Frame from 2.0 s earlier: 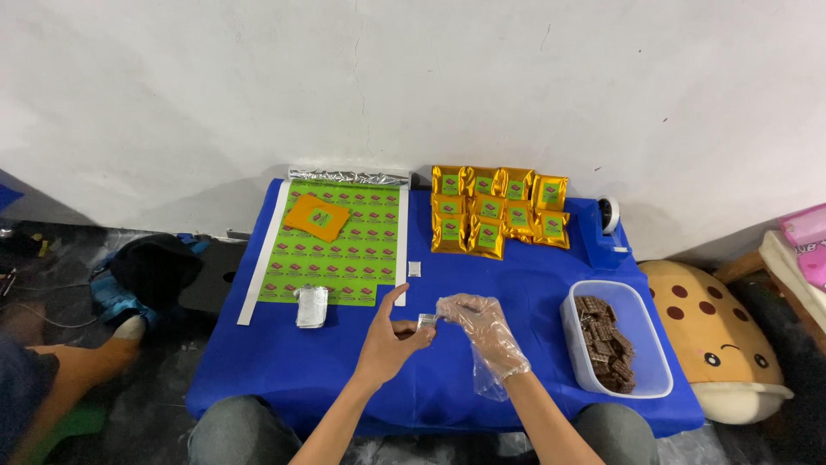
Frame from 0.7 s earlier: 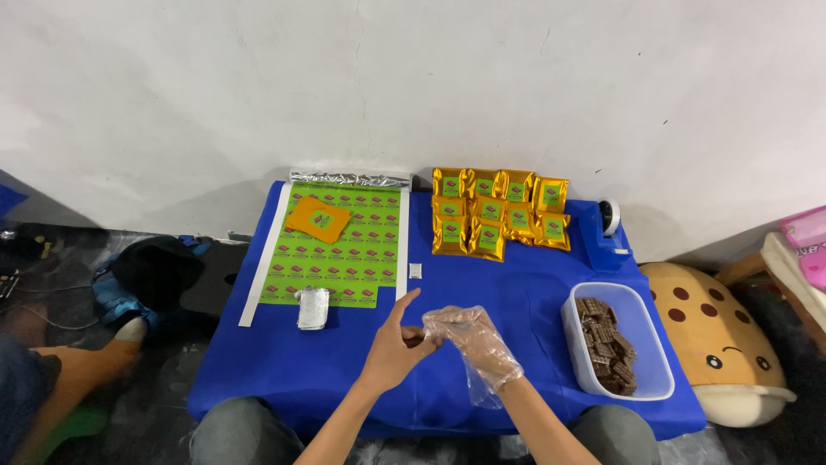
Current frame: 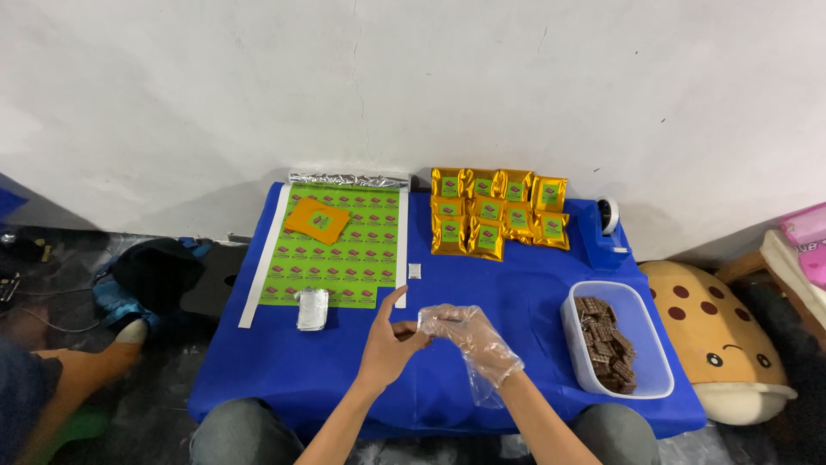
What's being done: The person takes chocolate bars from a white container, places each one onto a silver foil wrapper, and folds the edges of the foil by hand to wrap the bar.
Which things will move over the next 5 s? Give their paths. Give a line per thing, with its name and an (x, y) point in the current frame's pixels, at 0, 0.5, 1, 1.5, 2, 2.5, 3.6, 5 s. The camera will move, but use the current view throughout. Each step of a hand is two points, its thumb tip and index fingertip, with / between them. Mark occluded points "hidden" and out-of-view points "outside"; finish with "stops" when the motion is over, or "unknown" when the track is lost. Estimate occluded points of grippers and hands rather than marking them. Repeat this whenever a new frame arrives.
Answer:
left hand: (428, 337)/(407, 288) (436, 333)/(411, 290) (433, 332)/(409, 289) (437, 333)/(413, 291) (434, 334)/(411, 290) (432, 334)/(409, 289) (428, 326)/(401, 287) (424, 323)/(426, 309)
right hand: (426, 325)/(420, 318) (441, 313)/(433, 307) (442, 308)/(423, 311) (435, 314)/(420, 314) (433, 313)/(419, 315) (437, 306)/(416, 317) (439, 337)/(417, 316) (444, 299)/(427, 299)

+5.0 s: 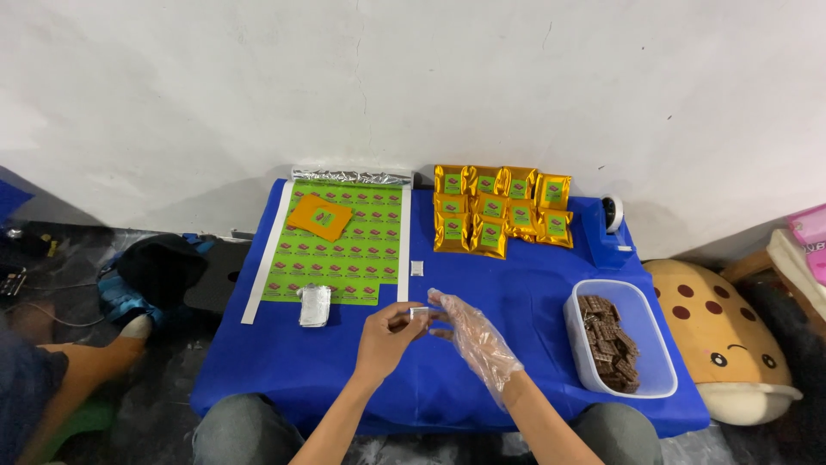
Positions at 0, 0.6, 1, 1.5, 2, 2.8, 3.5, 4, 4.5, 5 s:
right hand: (444, 297)/(427, 297) (416, 331)/(415, 320) (423, 320)/(421, 322) (425, 317)/(425, 317) stops

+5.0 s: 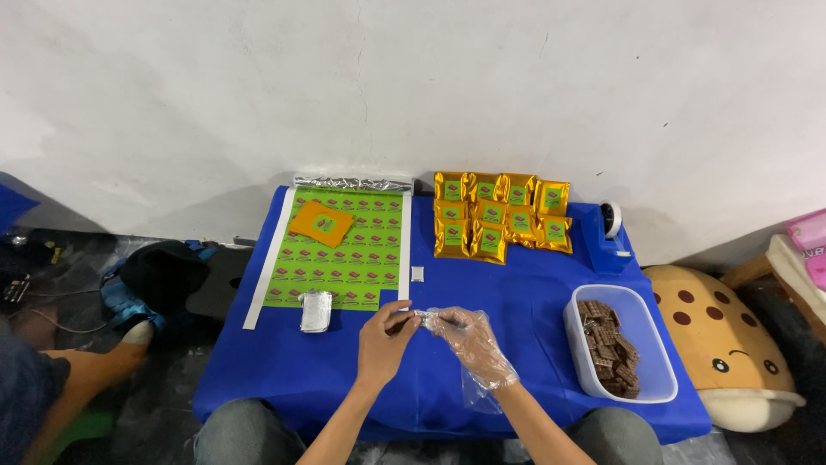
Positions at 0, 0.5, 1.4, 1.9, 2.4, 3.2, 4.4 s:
left hand: (419, 323)/(411, 304) (420, 323)/(416, 306) (422, 325)/(404, 298) (422, 327)/(406, 298) (422, 322)/(416, 305) (422, 323)/(425, 321) (419, 319)/(420, 315)

